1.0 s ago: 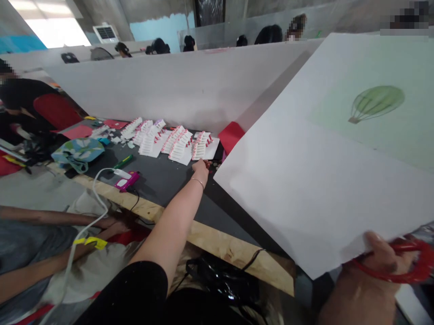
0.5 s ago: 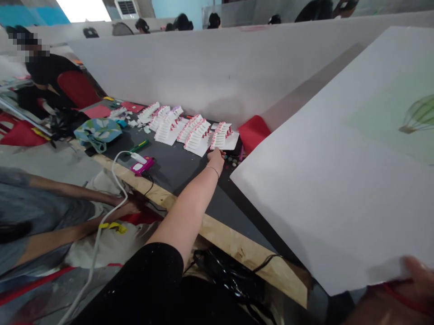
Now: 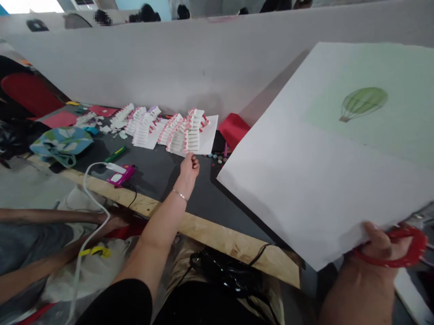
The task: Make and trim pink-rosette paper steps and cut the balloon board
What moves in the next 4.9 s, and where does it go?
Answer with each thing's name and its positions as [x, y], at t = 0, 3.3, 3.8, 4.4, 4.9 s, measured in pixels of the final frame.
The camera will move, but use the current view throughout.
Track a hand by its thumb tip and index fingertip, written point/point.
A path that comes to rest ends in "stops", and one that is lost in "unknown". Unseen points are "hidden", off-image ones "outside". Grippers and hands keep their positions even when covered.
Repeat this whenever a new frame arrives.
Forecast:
white board with green balloon print: [336, 149] hidden hidden [238, 138] [235, 136]
paper steps with pink rosettes: [199, 133] hidden [217, 192] [220, 188] [221, 190]
scissors with red and yellow handles: [400, 244] [330, 230] stops
right hand: [354, 218]/[363, 209] [265, 223]/[261, 225] [238, 210]/[238, 220] [235, 208]/[234, 218] [232, 207]/[233, 219]

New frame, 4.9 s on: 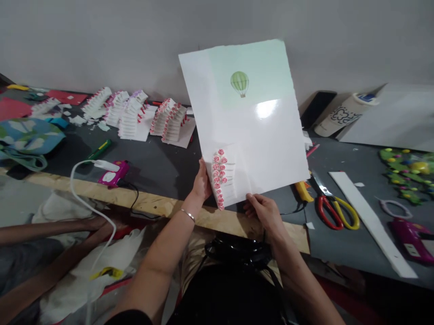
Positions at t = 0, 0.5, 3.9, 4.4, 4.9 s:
white board with green balloon print: [244, 121] [242, 119] hidden [262, 160] [262, 160]
paper steps with pink rosettes: [229, 178] [230, 177] [225, 155] [203, 158] [208, 156]
right hand: [246, 194]/[245, 205] [247, 193]/[246, 203] [228, 187]/[226, 189] [216, 183]/[217, 188] [219, 180]/[223, 168]

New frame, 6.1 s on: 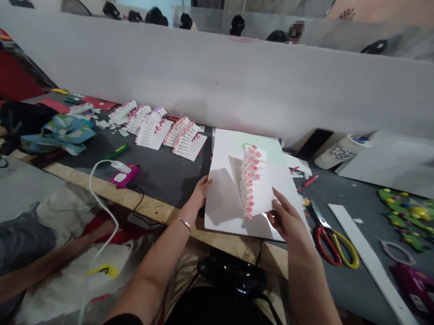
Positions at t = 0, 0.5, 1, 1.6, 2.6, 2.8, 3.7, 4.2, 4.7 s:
white board with green balloon print: [245, 179] [304, 75] [354, 57] [338, 95] [330, 125] stops
paper steps with pink rosettes: [256, 182] [318, 195] [275, 212] [274, 215] [250, 189] [252, 191] [242, 186] [244, 187] [243, 183]
thin red paper strip: hidden hidden [297, 166] [297, 166] [297, 166] [297, 168] [306, 174] [288, 190] [278, 191]
left hand: [216, 180]/[215, 180] [194, 138]/[187, 135] [272, 94]/[267, 96] [256, 120]/[252, 116] [231, 177]/[231, 177] [231, 180]/[230, 179] [222, 184]/[222, 187] [222, 186]/[223, 189] [209, 184]/[210, 179]
right hand: [271, 201]/[270, 191] [327, 218]/[322, 207] [303, 222]/[290, 215] [303, 225]/[291, 220] [275, 192]/[267, 186] [295, 177]/[287, 172] [300, 173]/[302, 175] [286, 194]/[288, 195] [278, 193]/[278, 196]

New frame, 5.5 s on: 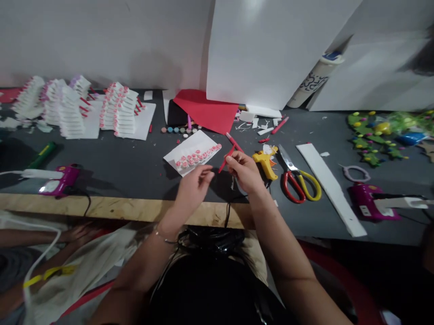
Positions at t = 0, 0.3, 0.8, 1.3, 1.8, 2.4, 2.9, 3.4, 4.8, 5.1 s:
thin red paper strip: [226, 161] [218, 169] [200, 186] [206, 173] [206, 170] [193, 166] [196, 164] [200, 160] [203, 158] [203, 158]
left hand: [207, 174]/[209, 172] [214, 177]/[216, 181] [192, 187]/[195, 188] [200, 181]/[204, 181] [202, 175]/[205, 174] [197, 168]/[198, 168] [199, 168]/[199, 168] [202, 165]/[203, 167] stops
right hand: [225, 158]/[228, 164] [233, 148]/[233, 145] [210, 176]/[203, 167] [212, 176]/[209, 169] [214, 170]/[214, 164] [215, 174]/[210, 174] [214, 175]/[209, 175] [215, 174]/[205, 165] stops

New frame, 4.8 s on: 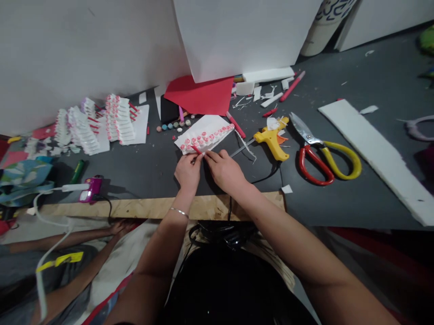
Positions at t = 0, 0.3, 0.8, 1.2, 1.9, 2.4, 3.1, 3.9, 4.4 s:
scissors with red and yellow handles: [317, 148] [317, 148] [317, 148] [313, 149] [335, 145] [287, 149] [240, 153] [237, 150] [236, 150]
right hand: [212, 166]/[203, 157] [211, 165]/[203, 157] [308, 146]/[304, 147] [326, 156]/[324, 146] [328, 162]/[349, 151] [285, 154]/[292, 137] [242, 159]/[241, 147] [242, 154]/[240, 146] [243, 152]/[241, 147]

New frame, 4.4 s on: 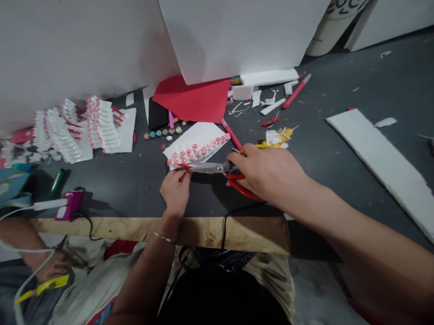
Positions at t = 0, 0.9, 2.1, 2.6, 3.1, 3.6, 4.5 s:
scissors with red and yellow handles: [232, 168] [236, 168] [230, 167] [230, 168] [240, 175] [239, 193] [239, 230]
thin red paper strip: [184, 166] [186, 166] [185, 166] [185, 167] [192, 167] [192, 170] [182, 198]
left hand: [187, 171]/[190, 172] [188, 171]/[190, 170] [188, 172]/[190, 171] [188, 171]/[191, 172] [191, 177]/[193, 175] [191, 188]/[191, 189] [173, 207]/[180, 206]
right hand: [240, 172]/[238, 164] [242, 173]/[241, 161] [241, 171]/[238, 162] [243, 171]/[238, 164] [236, 185]/[239, 168] [231, 205]/[233, 193] [228, 238]/[230, 219]

